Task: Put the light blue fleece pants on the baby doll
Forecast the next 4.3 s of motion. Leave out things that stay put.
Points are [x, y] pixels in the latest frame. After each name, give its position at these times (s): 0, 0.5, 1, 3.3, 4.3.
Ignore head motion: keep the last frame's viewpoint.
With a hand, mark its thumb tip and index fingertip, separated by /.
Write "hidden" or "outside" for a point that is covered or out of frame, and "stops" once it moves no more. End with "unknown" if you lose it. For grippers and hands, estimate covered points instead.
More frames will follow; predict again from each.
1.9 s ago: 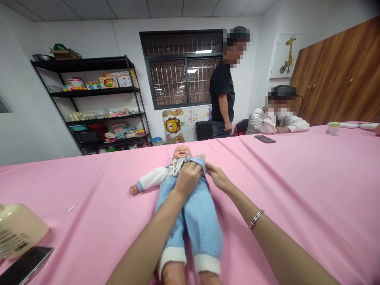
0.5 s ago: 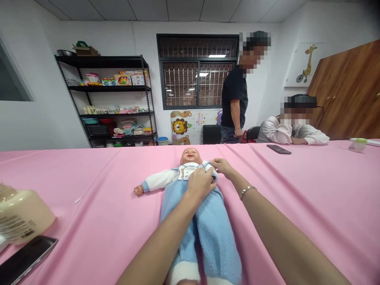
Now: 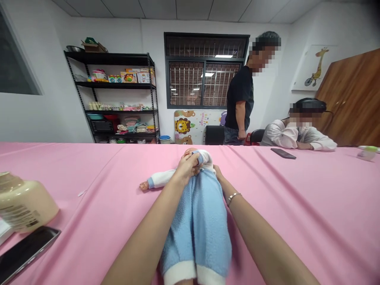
left hand: [202, 154]/[203, 155] [182, 156]/[183, 160] [179, 174]/[175, 182] [176, 167]/[176, 169] [174, 175]/[170, 182]
right hand: [204, 168]/[205, 168] [220, 172]/[218, 171] [205, 172]/[205, 175] unknown

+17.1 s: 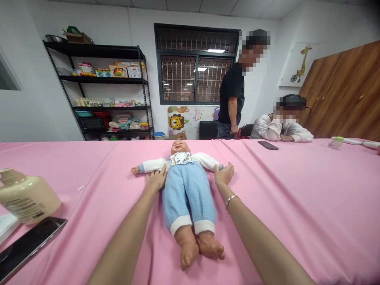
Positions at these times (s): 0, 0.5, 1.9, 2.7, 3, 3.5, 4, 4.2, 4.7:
left hand: [167, 172]/[165, 166] [164, 177]/[166, 173] [162, 168]/[162, 168] [168, 159]/[167, 161] [166, 157]/[165, 159] [170, 155]/[168, 160] unknown
right hand: [218, 165]/[229, 162] [203, 175]/[201, 174] [182, 222]/[185, 221] [194, 183]/[191, 181] [194, 183]/[192, 181] [194, 183]/[192, 182] [195, 183]/[192, 182] [201, 177]/[199, 176] [204, 173]/[203, 169]

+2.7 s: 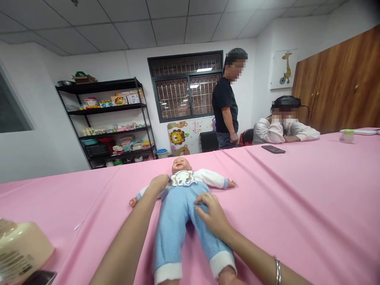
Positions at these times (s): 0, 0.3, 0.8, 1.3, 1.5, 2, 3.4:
right hand: [199, 207]/[196, 205] [200, 207]/[196, 205] [200, 207]/[196, 205] [200, 206]/[197, 206] [206, 198]/[205, 197] [210, 192]/[208, 186] [194, 195]/[201, 183]

